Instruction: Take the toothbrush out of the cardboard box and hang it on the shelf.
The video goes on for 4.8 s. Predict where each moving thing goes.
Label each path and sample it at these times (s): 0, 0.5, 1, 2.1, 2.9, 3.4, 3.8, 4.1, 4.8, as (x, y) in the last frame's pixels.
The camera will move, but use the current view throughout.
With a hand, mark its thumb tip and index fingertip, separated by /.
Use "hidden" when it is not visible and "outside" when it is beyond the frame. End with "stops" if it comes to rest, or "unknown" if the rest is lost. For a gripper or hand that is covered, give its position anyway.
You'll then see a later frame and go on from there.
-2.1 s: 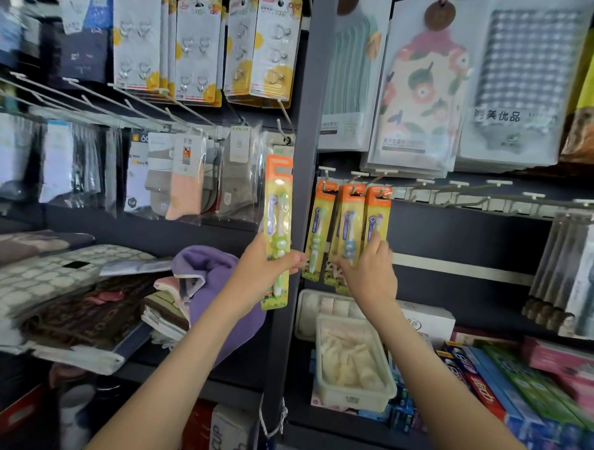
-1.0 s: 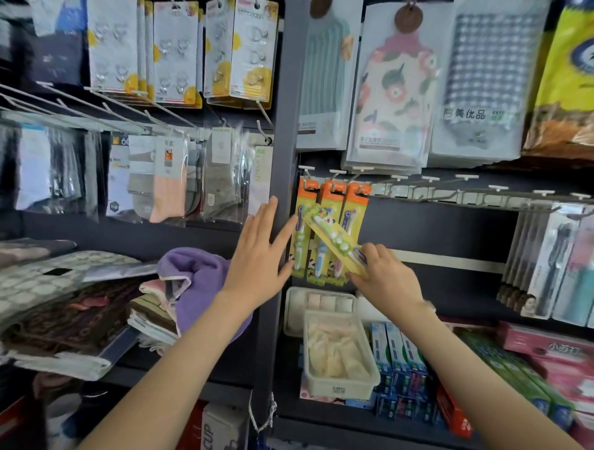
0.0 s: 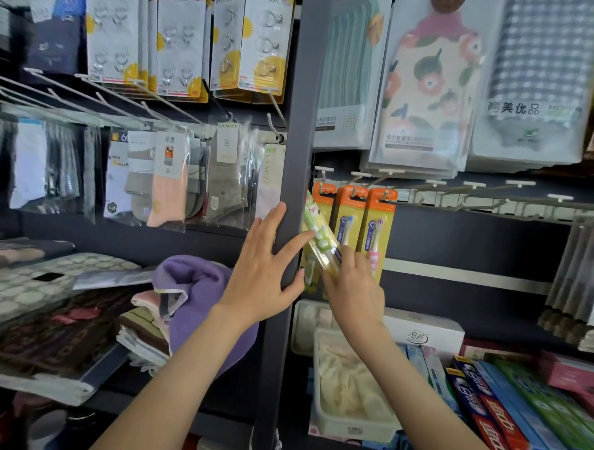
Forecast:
green children's toothbrush in yellow-orange pack: (325, 241) (393, 289) (442, 276) (332, 227) (324, 233) (316, 237) stops
left hand: (301, 263)/(309, 225) (338, 303)/(345, 263) (402, 345)/(384, 310) (316, 254)/(324, 208) (309, 256)/(321, 214) (319, 305)/(322, 261) outside outside outside
right hand: (321, 280)/(338, 260) (420, 295)/(408, 266) (401, 284)/(442, 279) (330, 251)/(341, 221) (313, 239)/(333, 231) (348, 332)/(375, 290) outside outside outside

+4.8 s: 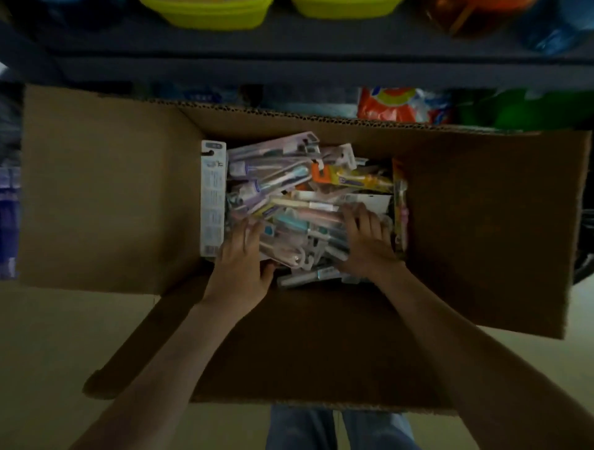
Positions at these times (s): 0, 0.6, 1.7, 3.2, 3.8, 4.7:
pale toothbrush in clear case: hidden (354, 244) (307, 240) hidden hidden hidden
pink toothbrush in clear case: (316, 218) (309, 243) (268, 273) hidden hidden hidden
left hand: (274, 261)/(262, 215) (333, 280)/(315, 239) (283, 306)/(289, 289) unknown
right hand: (332, 260)/(346, 204) (336, 278)/(326, 253) (301, 213)/(290, 223) unknown

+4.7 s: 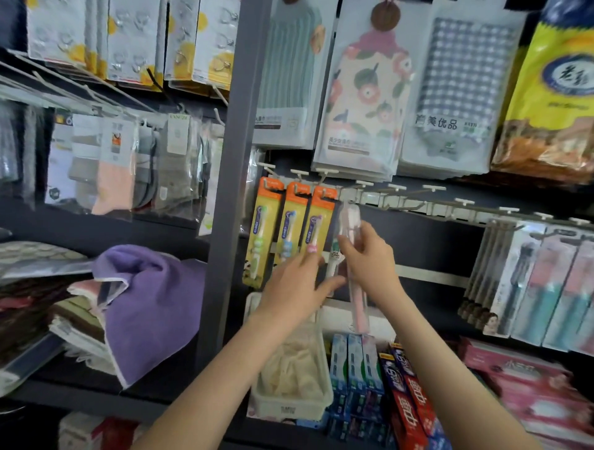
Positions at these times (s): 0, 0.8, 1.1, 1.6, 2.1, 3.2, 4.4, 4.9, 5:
pink toothbrush in clear case: (355, 266) (342, 257) (349, 257) stops
left hand: (340, 272)/(323, 258) (270, 264)/(271, 238) (321, 336)/(318, 296) outside outside outside outside outside outside
right hand: (341, 235)/(349, 244) (338, 229)/(347, 231) (348, 271)/(364, 259) outside outside outside outside outside outside

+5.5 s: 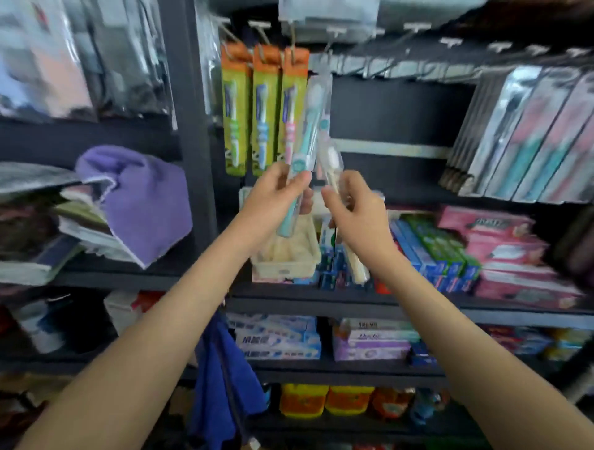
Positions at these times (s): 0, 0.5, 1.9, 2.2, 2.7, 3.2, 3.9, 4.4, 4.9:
yellow toothbrush in clear case: (345, 213) (374, 141) (316, 139) (316, 139) (316, 139) (316, 139) (316, 139) hidden hidden
blue toothbrush in clear case: (303, 160) (292, 81) (333, 130) (336, 142) (322, 128) (318, 127) (317, 164) stops
left hand: (305, 171)/(306, 175) (305, 84)/(299, 82) (334, 137)/(324, 130) (267, 128)/(253, 108) (234, 119)/(231, 107) (223, 112)/(223, 103) (315, 322)/(314, 311) outside outside
right hand: (323, 185)/(330, 188) (357, 94)/(365, 101) (333, 97)/(358, 48) (324, 116)/(336, 67) (319, 98)/(337, 51) (315, 110)/(335, 70) (333, 282)/(334, 256) outside outside

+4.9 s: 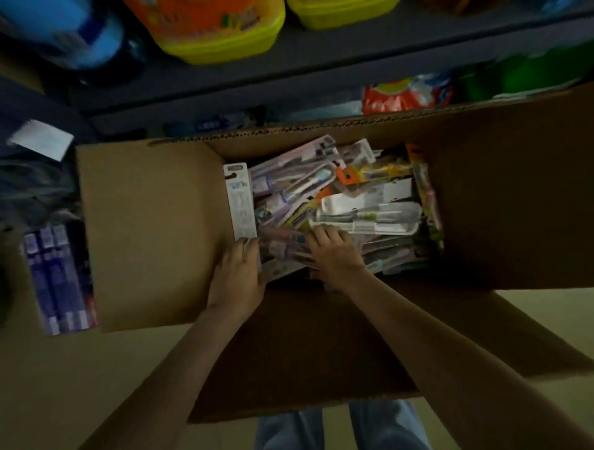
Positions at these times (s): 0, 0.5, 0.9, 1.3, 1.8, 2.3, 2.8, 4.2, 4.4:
green toothbrush in pink-white card pack: hidden hidden hidden (276, 215) (304, 220) hidden hidden hidden hidden
green toothbrush in pink-white card pack: (241, 206) (241, 206) (242, 222) (260, 229) (270, 234) hidden hidden hidden hidden
left hand: (264, 268)/(255, 232) (209, 249)/(181, 207) (214, 247)/(186, 206) (248, 254)/(233, 219) (315, 293)/(296, 231) unknown
right hand: (315, 270)/(308, 228) (267, 242)/(270, 213) (233, 237)/(256, 218) (249, 245)/(252, 224) (283, 241)/(277, 234) unknown

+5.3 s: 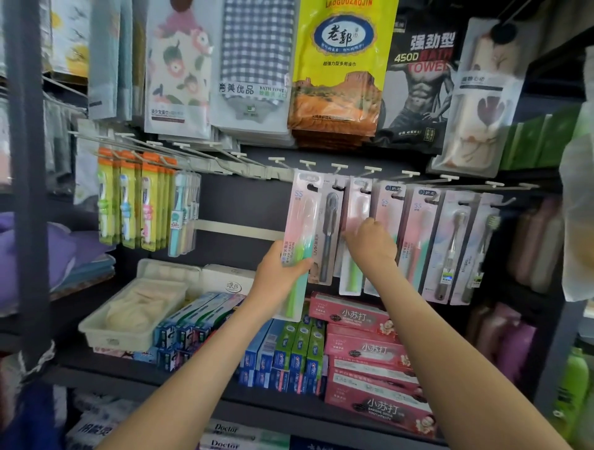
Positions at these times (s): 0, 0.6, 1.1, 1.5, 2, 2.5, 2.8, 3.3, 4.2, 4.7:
green toothbrush in pink-white card pack: (299, 244) (405, 260) (405, 246) (382, 237) (358, 267) hidden hidden hidden hidden hidden
left hand: (313, 257)/(302, 242) (393, 264)/(370, 234) (360, 250)/(350, 196) (345, 271)/(336, 216) (247, 446)/(250, 379) outside outside outside outside outside
right hand: (347, 227)/(367, 225) (380, 240)/(404, 213) (389, 228)/(418, 201) (369, 233)/(406, 214) (253, 408)/(275, 357) outside outside outside outside outside

